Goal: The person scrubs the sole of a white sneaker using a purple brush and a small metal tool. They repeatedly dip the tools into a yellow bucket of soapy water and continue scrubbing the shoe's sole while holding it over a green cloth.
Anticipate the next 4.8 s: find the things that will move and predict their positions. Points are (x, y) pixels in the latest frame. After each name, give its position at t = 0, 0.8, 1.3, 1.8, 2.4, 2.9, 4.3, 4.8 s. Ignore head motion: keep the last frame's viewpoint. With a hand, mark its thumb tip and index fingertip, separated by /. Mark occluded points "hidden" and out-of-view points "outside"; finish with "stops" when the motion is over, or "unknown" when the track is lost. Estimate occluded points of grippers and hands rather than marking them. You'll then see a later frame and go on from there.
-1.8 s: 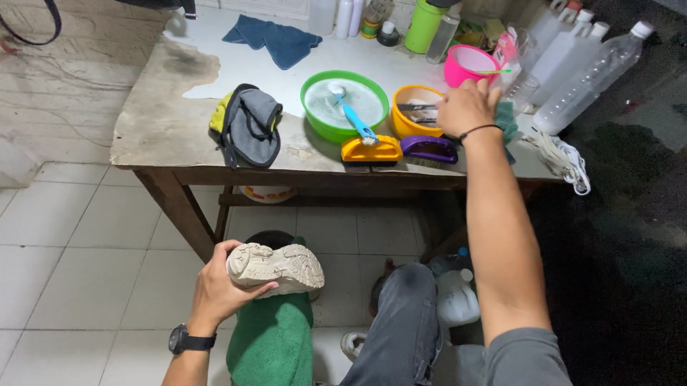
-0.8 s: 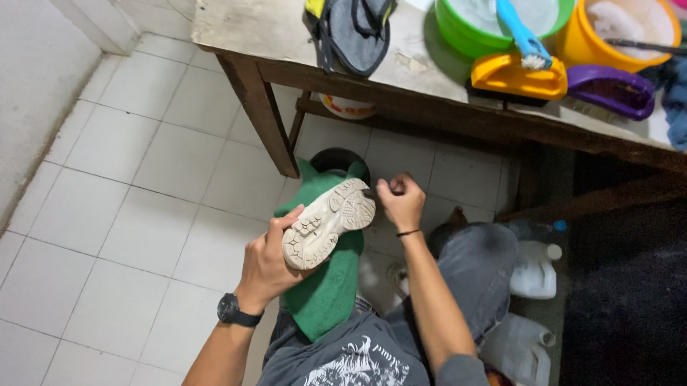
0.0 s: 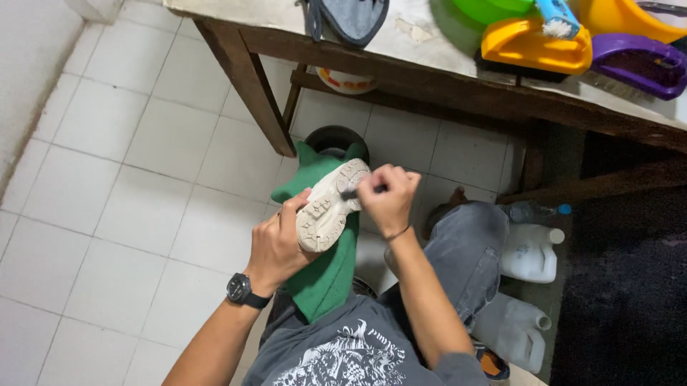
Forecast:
small black brush: (357, 193) (324, 230) (319, 231) (320, 234) (335, 216) (347, 204) (350, 218) (352, 216)
right hand: (358, 185)/(367, 197) (336, 200)/(351, 215) (334, 201)/(353, 216) (335, 206)/(351, 218) (339, 199)/(355, 216) (355, 186)/(369, 202) (354, 208)/(364, 224) (360, 204)/(367, 221)

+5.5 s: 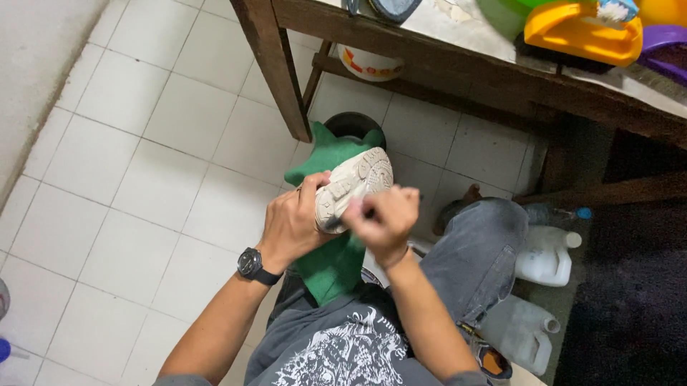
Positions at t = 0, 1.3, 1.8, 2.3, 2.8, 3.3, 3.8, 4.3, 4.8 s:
small black brush: (339, 220) (356, 188) (364, 184) (374, 163) (387, 158) (392, 159) (378, 164) (371, 190) (392, 188)
left hand: (350, 227)/(325, 183) (346, 229)/(334, 193) (349, 228)/(329, 188) (348, 228)/(328, 189) (350, 227)/(329, 185) (350, 226)/(327, 178) (345, 227)/(320, 176) (339, 224)/(314, 174) (336, 223)/(310, 174)
right hand: (362, 190)/(373, 209) (377, 164)/(387, 179) (383, 161)/(392, 176) (386, 151)/(393, 166) (393, 152)/(398, 168) (397, 148)/(404, 162) (384, 146)/(394, 156) (387, 162)/(393, 177) (388, 168)/(395, 182)

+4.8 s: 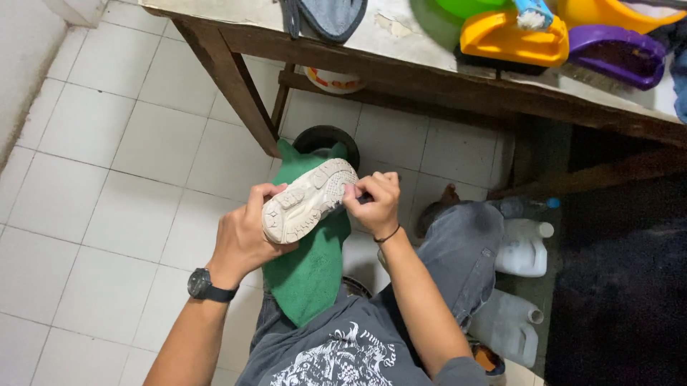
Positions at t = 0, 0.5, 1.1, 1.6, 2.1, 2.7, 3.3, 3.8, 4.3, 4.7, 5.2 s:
white sneaker: (309, 200) (304, 195) (307, 194) (307, 194) (310, 196) (312, 200) (314, 205) (296, 214) (306, 225) (313, 223) (310, 219)
small black brush: (362, 198) (346, 201) (352, 187) (341, 193) (328, 212) (335, 201) (350, 185) (332, 206) (331, 199) (361, 177) (356, 177)
left hand: (306, 241)/(275, 194) (293, 234)/(271, 185) (295, 234)/(272, 183) (299, 235)/(280, 185) (301, 237)/(283, 188) (306, 237)/(285, 192) (314, 242)/(288, 196) (287, 243)/(263, 208) (299, 252)/(277, 226) (298, 249)/(278, 226) (294, 245)/(276, 221)
right hand: (356, 179)/(363, 193) (355, 176)/(365, 189) (363, 167)/(369, 180) (351, 167)/(361, 180) (338, 178)/(348, 191) (344, 179)/(355, 190) (355, 175)/(362, 186) (354, 180)/(359, 193) (353, 175)/(360, 191) (366, 168)/(372, 183) (364, 171)/(369, 183)

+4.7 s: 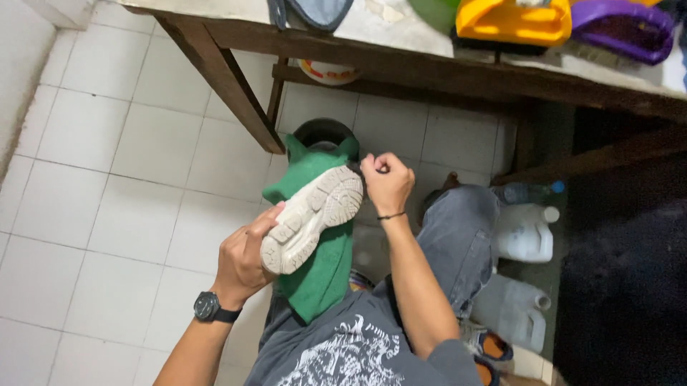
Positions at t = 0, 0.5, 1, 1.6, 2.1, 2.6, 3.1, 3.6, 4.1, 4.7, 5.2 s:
white sneaker: (311, 220) (308, 216) (286, 196) (280, 187) (278, 185) (276, 187) (276, 183) (276, 187) (284, 189) (290, 186) (290, 192)
small black brush: (360, 169) (354, 170) (356, 177) (348, 184) (345, 199) (348, 199) (357, 184) (357, 192) (344, 202) (349, 198) (342, 200)
left hand: (298, 247)/(277, 224) (294, 243)/(274, 219) (273, 233)/(253, 185) (255, 221)/(243, 170) (253, 219)/(242, 168) (251, 222)/(238, 172) (251, 226)/(238, 172) (252, 224)/(237, 174) (257, 226)/(246, 176) (263, 222)/(254, 173) (264, 228)/(255, 176)
right hand: (364, 160)/(371, 175) (362, 163)/(368, 176) (365, 169)/(371, 181) (357, 170)/(362, 181) (357, 176)/(363, 191) (363, 176)/(366, 189) (366, 175)/(369, 187) (363, 181)/(366, 194) (356, 179)/(363, 194) (363, 171)/(370, 186) (361, 164)/(366, 182)

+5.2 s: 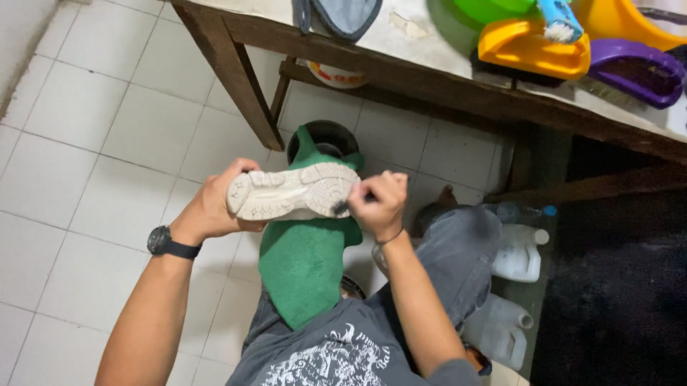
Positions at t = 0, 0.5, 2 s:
white sneaker: (293, 193) (297, 192) (304, 203)
small black brush: (345, 206) (351, 193) (339, 201)
left hand: (264, 228)/(259, 174) (272, 228)/(265, 175) (290, 238)/(274, 187)

